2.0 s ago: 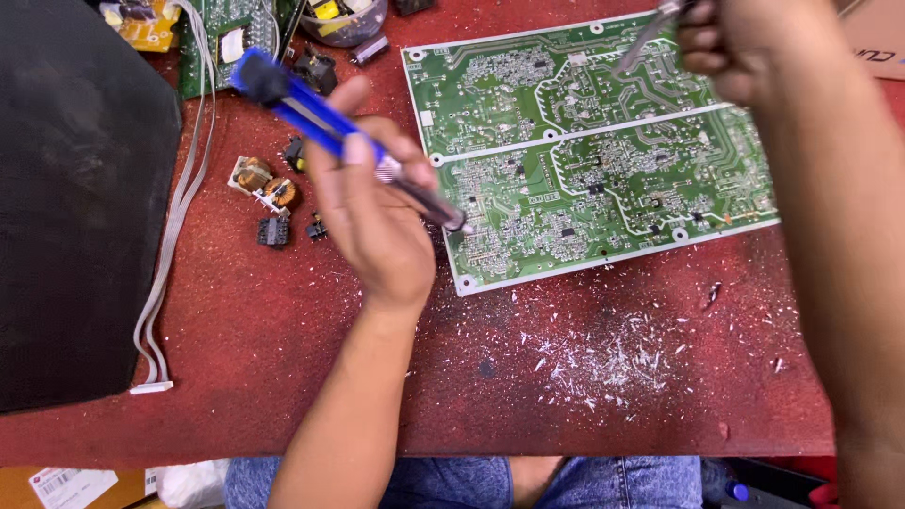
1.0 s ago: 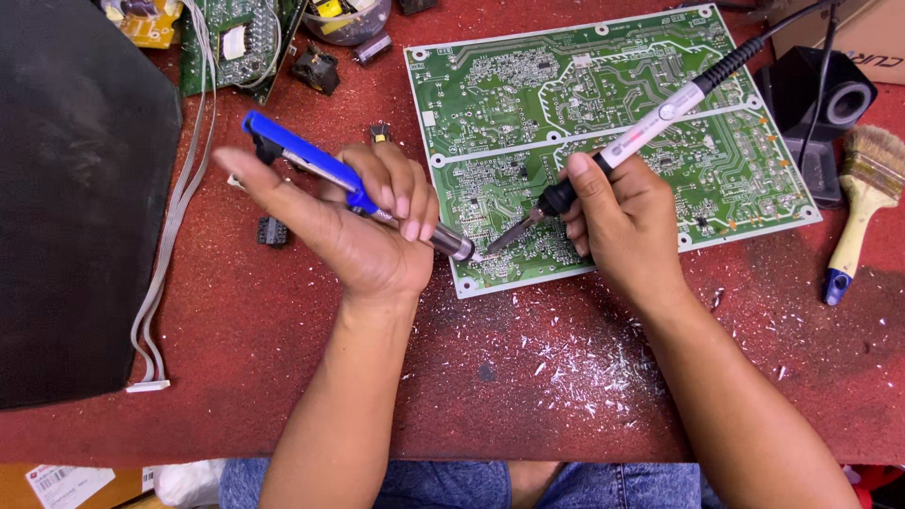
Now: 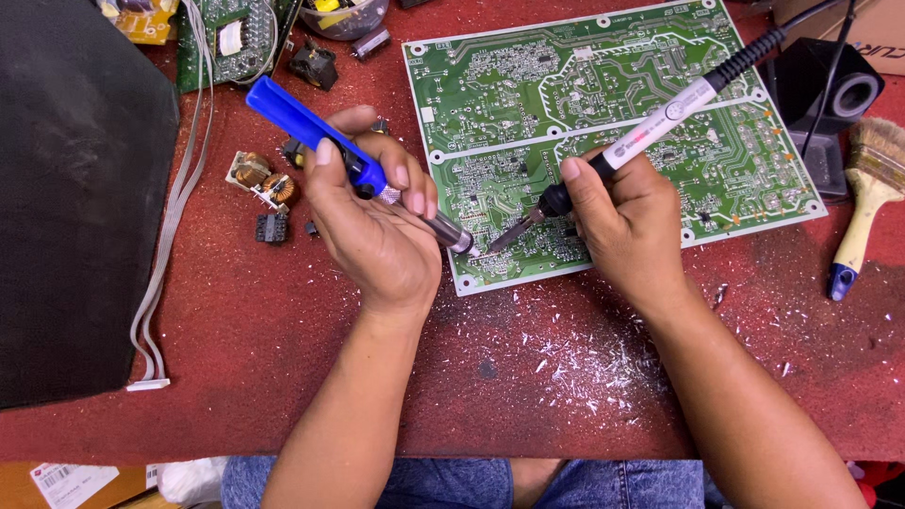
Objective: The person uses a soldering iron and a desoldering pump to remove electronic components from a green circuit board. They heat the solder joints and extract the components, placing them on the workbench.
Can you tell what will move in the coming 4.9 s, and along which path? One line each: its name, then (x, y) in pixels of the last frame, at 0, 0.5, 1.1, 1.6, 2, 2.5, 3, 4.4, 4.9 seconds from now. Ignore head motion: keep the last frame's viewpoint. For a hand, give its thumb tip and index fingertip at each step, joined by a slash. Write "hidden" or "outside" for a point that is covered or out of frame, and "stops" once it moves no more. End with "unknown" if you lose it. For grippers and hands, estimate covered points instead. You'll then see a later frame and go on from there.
blue and silver desoldering pump: (362, 170) (371, 168) (384, 170) (405, 163) (538, 191) (341, 183) (345, 152) (322, 112) (320, 173)
white and black soldering iron: (633, 141) (640, 151) (641, 154) (673, 149) (725, 129) (659, 157) (653, 163) (647, 190) (644, 205)
left hand: (325, 150)/(370, 124) (344, 152)/(378, 122) (370, 159)/(392, 127) (425, 168)/(429, 130) (571, 221)/(546, 155) (263, 172)/(379, 210) (329, 126)/(276, 57) (341, 108)/(271, 48) (224, 153)/(366, 190)
right hand: (569, 167)/(568, 181) (568, 176)/(569, 188) (570, 176)/(571, 187) (605, 156)/(601, 169) (656, 127)/(644, 149) (597, 170)/(586, 185) (594, 171)/(580, 185) (585, 193)/(575, 197) (571, 209)/(566, 211)

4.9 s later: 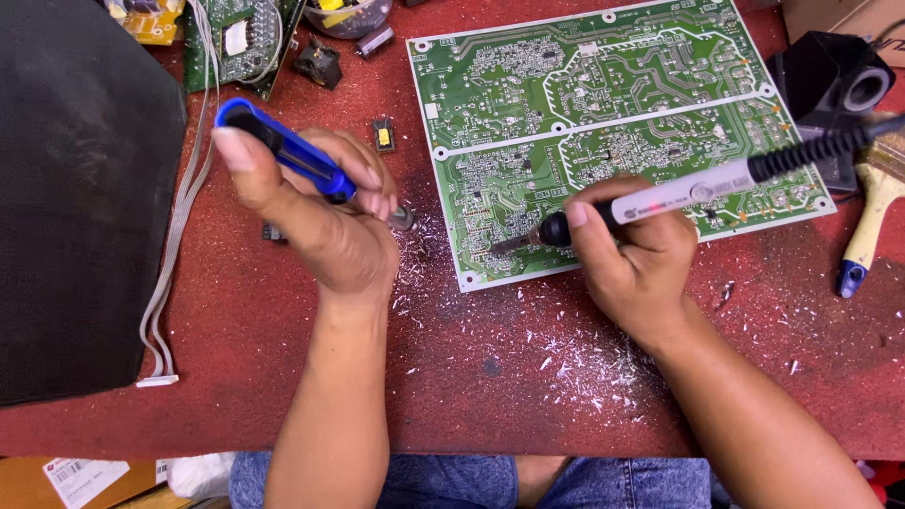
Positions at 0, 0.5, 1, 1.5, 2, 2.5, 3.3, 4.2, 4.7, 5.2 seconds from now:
blue and silver desoldering pump: (322, 173) (319, 159) (368, 160) (390, 165) (498, 151) (333, 160) (306, 182) (347, 162) (365, 164) (367, 165)
white and black soldering iron: (648, 204) (646, 214) (644, 217) (650, 208) (735, 169) (704, 174) (691, 180) (657, 194) (651, 196) (650, 196)
left hand: (227, 154)/(368, 189) (290, 137)/(288, 92) (335, 139)/(363, 96) (367, 144)/(396, 105) (524, 184)/(530, 154) (281, 120)/(316, 97) (171, 132)/(276, 177) (295, 136)/(326, 94) (324, 140)/(358, 103) (330, 145)/(363, 111)
right hand: (574, 207)/(569, 210) (568, 217)/(570, 221) (569, 220)/(572, 229) (576, 211)/(578, 220) (665, 155)/(650, 164) (637, 169)/(620, 182) (626, 176)/(608, 190) (591, 197)/(581, 203) stops

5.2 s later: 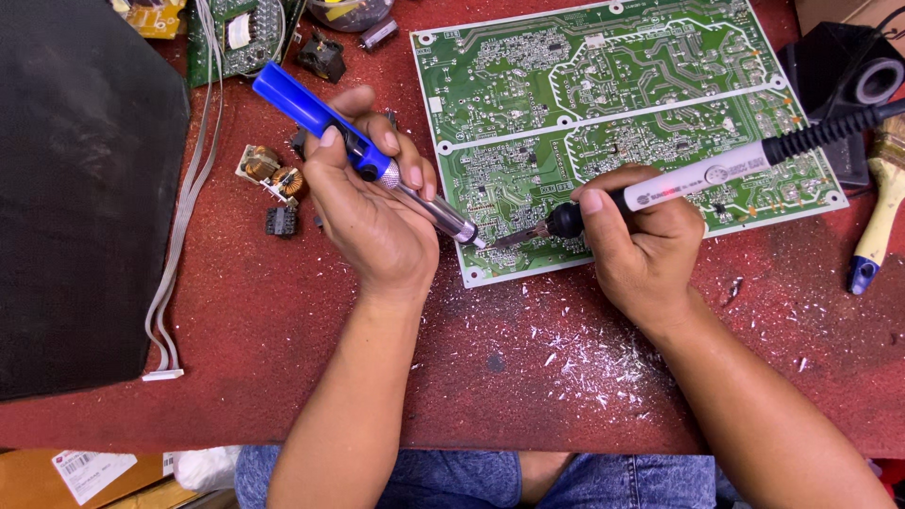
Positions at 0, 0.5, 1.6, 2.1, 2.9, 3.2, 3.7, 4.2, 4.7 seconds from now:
blue and silver desoldering pump: (369, 158) (374, 156) (384, 158) (518, 175) (335, 151) (324, 157) (345, 156) (352, 159) (357, 159)
white and black soldering iron: (656, 189) (658, 197) (659, 194) (758, 156) (674, 190) (666, 195) (659, 199) (656, 212) (652, 213)
left hand: (332, 138)/(366, 103) (345, 139)/(376, 101) (364, 148)/(389, 104) (551, 200)/(526, 148) (298, 117)/(307, 85) (308, 135)/(266, 85) (309, 127)/(330, 84) (314, 132)/(341, 88) (320, 134)/(350, 90)
right hand: (591, 192)/(581, 200) (586, 200)/(580, 207) (581, 199)/(583, 208) (679, 143)/(670, 154) (601, 193)/(595, 200) (595, 197)/(589, 204) (588, 202)/(583, 211) (583, 213)/(581, 218) (579, 216)/(576, 216)

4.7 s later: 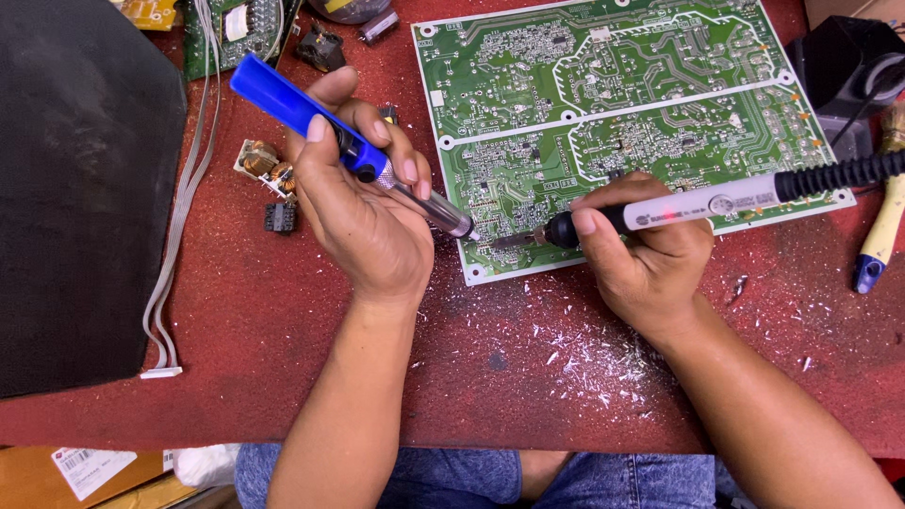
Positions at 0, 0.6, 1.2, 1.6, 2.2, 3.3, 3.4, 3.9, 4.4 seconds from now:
blue and silver desoldering pump: (358, 154) (379, 143) (390, 142) (537, 176) (344, 160) (314, 112) (310, 105) (317, 108) (318, 114)
white and black soldering iron: (658, 211) (655, 228) (660, 218) (772, 166) (701, 189) (672, 208) (675, 207) (670, 214) (664, 218)
left hand: (320, 129)/(350, 83) (382, 130)/(376, 77) (390, 124)/(393, 79) (554, 214)/(548, 152) (299, 136)/(384, 169) (305, 80)/(272, 30) (306, 80)/(256, 23) (328, 91)/(340, 51) (343, 102)/(345, 82)
right hand: (583, 213)/(580, 213) (576, 225)/(579, 221) (580, 217)/(581, 218) (695, 149)/(680, 159) (622, 186)/(618, 189) (596, 207)/(591, 210) (599, 207)/(592, 208) (591, 213)/(589, 209) (585, 219)/(586, 215)

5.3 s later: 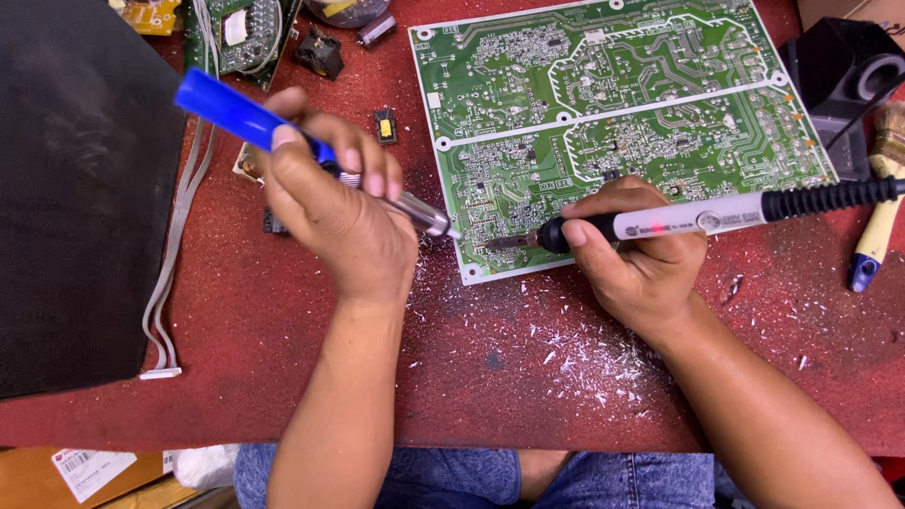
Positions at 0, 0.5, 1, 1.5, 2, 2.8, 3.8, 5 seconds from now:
blue and silver desoldering pump: (320, 157) (349, 161) (353, 158) (357, 158) (363, 158) (520, 173) (313, 149) (355, 161)
white and black soldering iron: (648, 223) (646, 226) (635, 254) (633, 255) (636, 246) (731, 191) (680, 214) (661, 200)
left hand: (289, 133)/(301, 101) (318, 129)/(339, 97) (321, 131)/(347, 100) (328, 134)/(356, 105) (337, 136)/(365, 106) (550, 209)/(537, 152) (263, 117)/(322, 106) (320, 134)/(368, 115)
right hand: (571, 223)/(571, 214) (569, 224)/(571, 220) (553, 244)/(569, 231) (556, 244)/(568, 232) (556, 237)/(565, 224) (648, 165)/(645, 175) (598, 207)/(600, 208) (594, 194)/(586, 203)

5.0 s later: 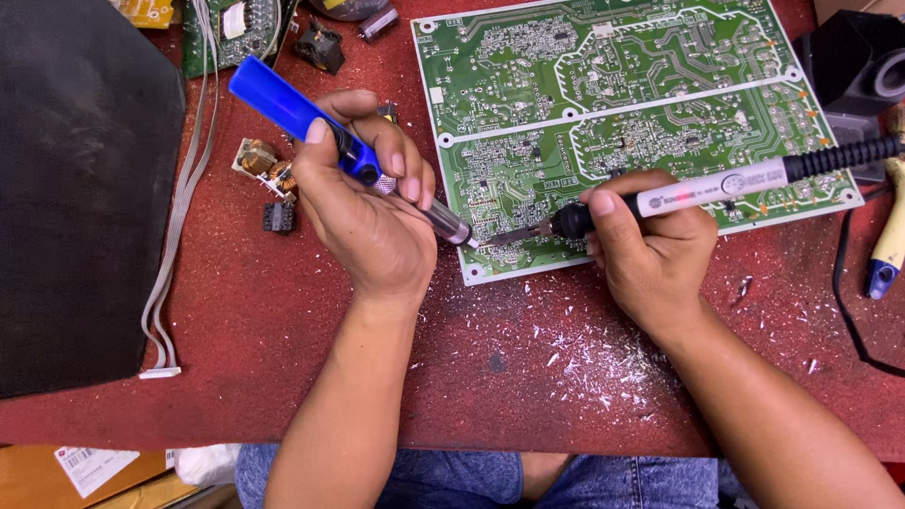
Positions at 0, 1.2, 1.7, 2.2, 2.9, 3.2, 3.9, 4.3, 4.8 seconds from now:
blue and silver desoldering pump: (355, 157) (370, 138) (370, 141) (399, 138) (321, 158) (319, 144) (332, 155) (344, 156) (352, 155)
white and black soldering iron: (669, 198) (669, 194) (665, 208) (704, 191) (711, 200) (693, 215) (672, 250) (670, 249) (665, 259)
left hand: (318, 130)/(367, 110) (357, 111)/(369, 73) (372, 111)/(368, 73) (430, 125)/(414, 88) (191, 147)/(355, 180) (272, 103)/(304, 81) (281, 118)/(306, 77) (298, 121)/(324, 82) (312, 126)/(338, 90)
right hand: (600, 191)/(592, 200) (597, 193)/(585, 201) (593, 205)/(582, 207) (629, 181)/(617, 190) (640, 193)/(624, 203) (622, 206)/(609, 210) (596, 240)/(592, 229) (595, 238)/(589, 226) (582, 251)/(584, 234)

